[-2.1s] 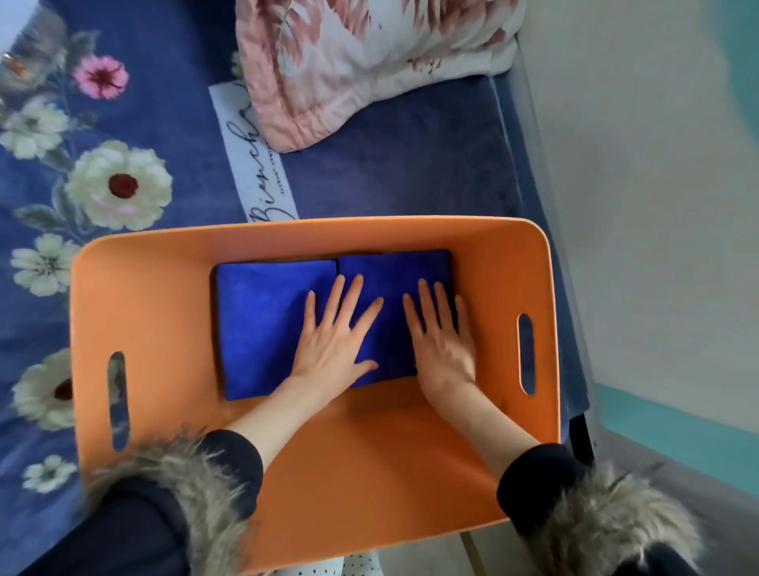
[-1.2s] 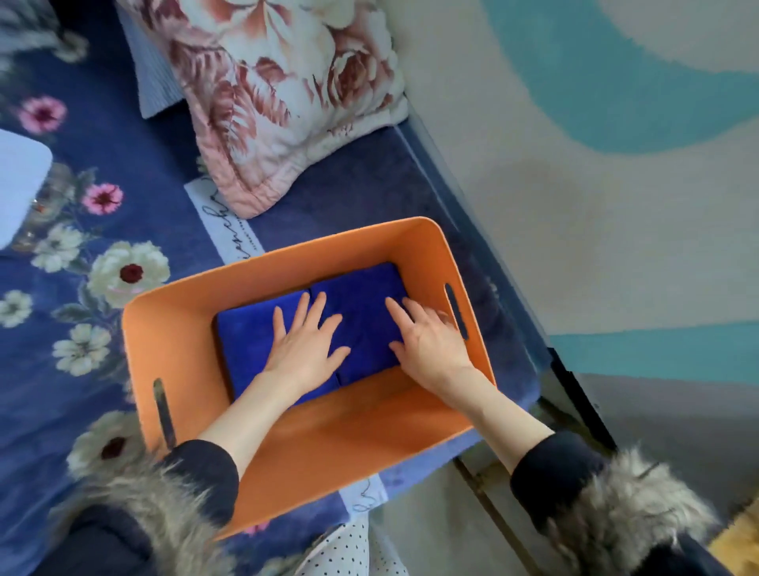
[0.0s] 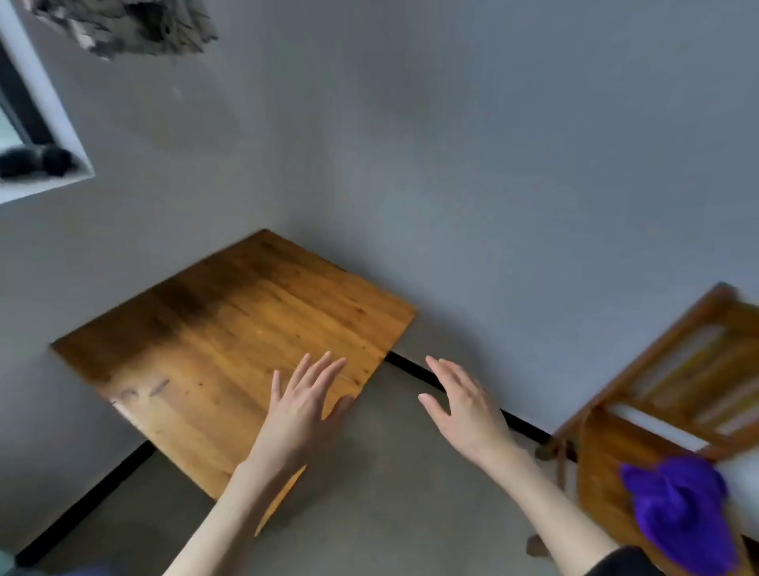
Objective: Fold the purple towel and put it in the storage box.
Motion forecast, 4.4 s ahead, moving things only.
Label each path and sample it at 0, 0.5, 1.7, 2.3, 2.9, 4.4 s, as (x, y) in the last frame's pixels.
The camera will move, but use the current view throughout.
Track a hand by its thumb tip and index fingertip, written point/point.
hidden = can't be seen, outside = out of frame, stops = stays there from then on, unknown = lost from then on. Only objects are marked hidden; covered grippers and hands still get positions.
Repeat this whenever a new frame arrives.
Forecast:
purple towel: (684, 513) (684, 513) (684, 513) (677, 519) outside (670, 430)
left hand: (353, 390)/(345, 349) (584, 466)/(590, 427) (693, 483)/(694, 483) (674, 518)/(682, 511) outside (632, 382)/(669, 392)
right hand: (421, 389)/(428, 351) (679, 516)/(701, 479) outside (731, 568)/(732, 571) outside outside

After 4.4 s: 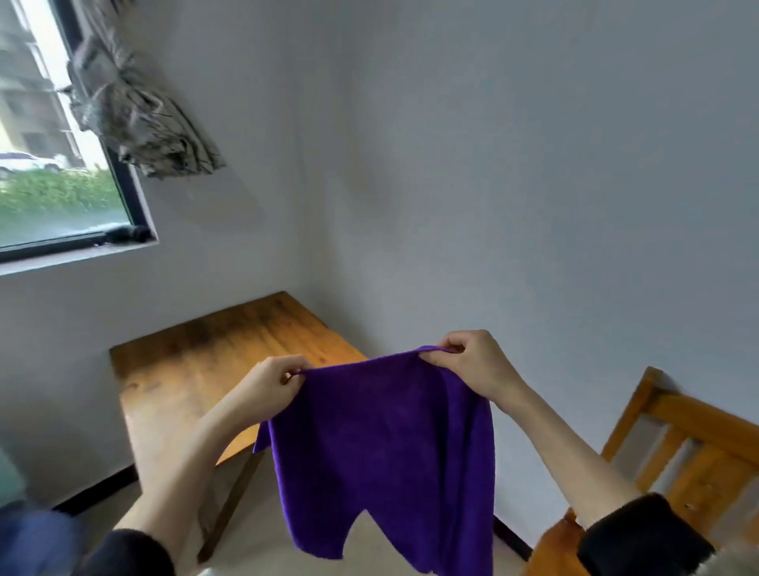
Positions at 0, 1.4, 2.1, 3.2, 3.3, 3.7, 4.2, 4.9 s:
purple towel: (385, 445) (235, 393) (218, 373) (230, 391) stops
left hand: (297, 373)/(321, 384) (131, 379)/(124, 380) (140, 354)/(141, 357) (126, 413)/(121, 419) (115, 416)/(112, 419) (140, 405)/(133, 396) (192, 403)/(178, 389) (264, 400)/(265, 385)
right hand: (419, 352)/(433, 367) (290, 313)/(301, 314) (271, 303)/(275, 306) (197, 416)/(204, 391) (197, 416)/(204, 391) (199, 410)/(203, 388) (251, 374)/(262, 358) (298, 379)/(308, 376)

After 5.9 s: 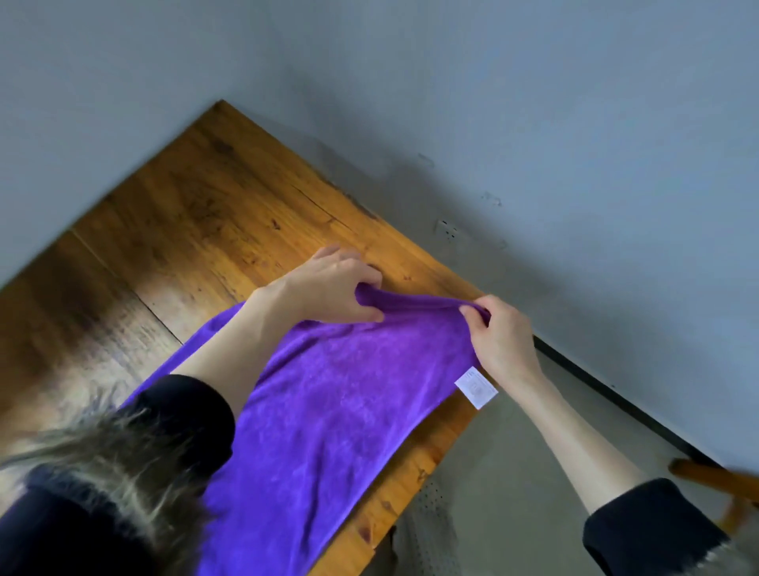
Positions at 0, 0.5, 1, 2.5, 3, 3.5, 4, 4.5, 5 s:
purple towel: (302, 422) (324, 394) (346, 384) (204, 531) (243, 485) (216, 428) (195, 439) (197, 443) (157, 479)
left hand: (383, 312)/(372, 293) (318, 195)/(317, 187) (331, 208)/(333, 207) (24, 536)/(31, 539) (161, 521)/(166, 472) (182, 549)/(165, 505) outside/(194, 571) outside outside
right hand: (465, 304)/(465, 313) (500, 270)/(512, 294) (509, 296)/(508, 304) outside (275, 539)/(308, 469) (283, 462)/(274, 379) (288, 468)/(279, 431) (350, 462)/(330, 451) (341, 456)/(328, 452)

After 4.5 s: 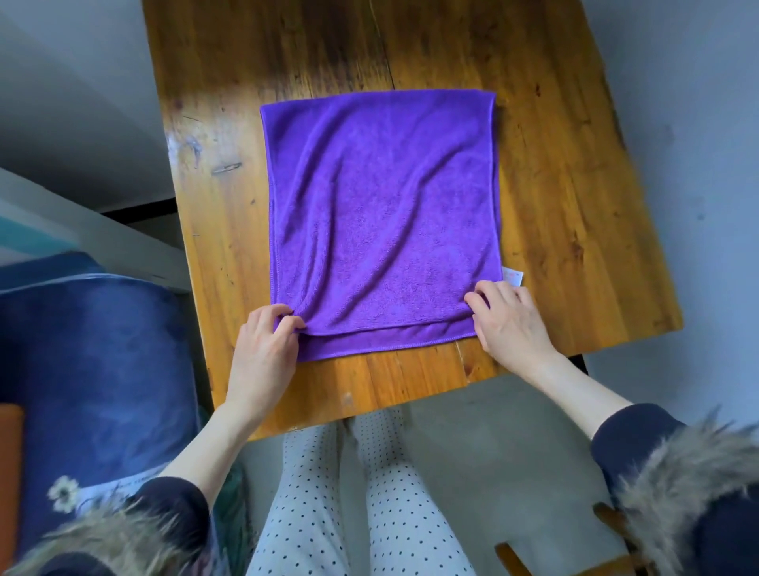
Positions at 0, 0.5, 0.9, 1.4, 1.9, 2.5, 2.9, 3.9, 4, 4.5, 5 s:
purple towel: (383, 220) (387, 217) (385, 230) (385, 230) (390, 215) (402, 178) (468, 58) hidden hidden hidden outside
left hand: (288, 335)/(295, 330) (263, 306)/(270, 299) (266, 372)/(285, 365) (284, 369)/(287, 365) (290, 306)/(297, 304) (221, 195)/(230, 194) outside unknown
right hand: (485, 317)/(477, 299) (543, 297)/(528, 288) (520, 353)/(504, 344) (507, 336)/(498, 344) (481, 356)/(491, 342) (570, 203)/(562, 208) outside unknown

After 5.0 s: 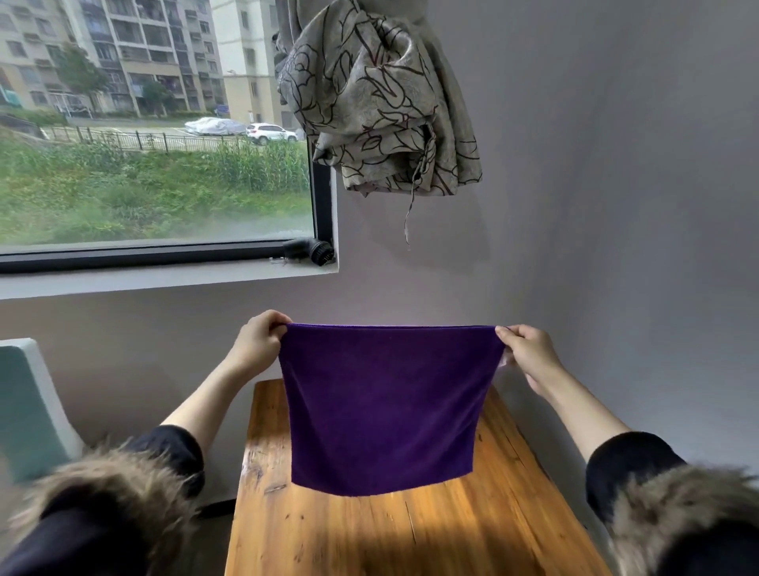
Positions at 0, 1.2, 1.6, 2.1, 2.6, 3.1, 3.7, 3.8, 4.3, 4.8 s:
purple towel: (385, 404) outside (387, 550) (384, 548) (379, 541) (379, 541) (379, 541) (379, 541) (365, 514) (370, 497)
left hand: (278, 327)/(291, 327) outside (290, 520)/(305, 516) (295, 516)/(303, 512) (370, 555)/(368, 526) outside/(330, 568) (297, 552)/(283, 528) (292, 572)/(266, 569) (289, 538)/(279, 549) (311, 501)/(318, 488)
right hand: (498, 329)/(493, 337) (506, 570)/(498, 570) (474, 503)/(468, 502) (466, 504)/(465, 502) (404, 545)/(405, 517) outside/(436, 557) outside/(370, 564) outside/(365, 565) (348, 569)/(353, 532) (406, 564)/(408, 539)

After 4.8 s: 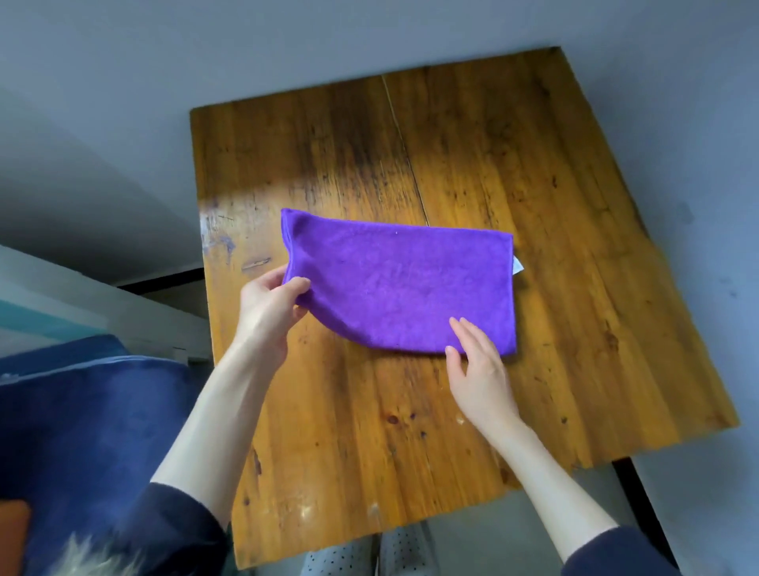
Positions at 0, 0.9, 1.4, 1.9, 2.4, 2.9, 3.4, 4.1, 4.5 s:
purple towel: (406, 285) (454, 287) (461, 285) (459, 284) (459, 284) (459, 284) (459, 284) (455, 288) (449, 331)
left hand: (307, 284)/(316, 267) (414, 354)/(428, 307) (402, 349)/(441, 305) (399, 335)/(428, 296) (446, 276)/(445, 241) (450, 276)/(447, 241) (443, 314)/(442, 286) (397, 271)/(406, 265) (401, 324)/(400, 292)
right hand: (448, 345)/(449, 316) (493, 275)/(493, 284) (509, 276)/(515, 276) (502, 319)/(516, 300) (475, 261)/(487, 229) (479, 270)/(492, 237) (481, 310)/(485, 283) (492, 276)/(493, 288) (484, 323)/(487, 319)

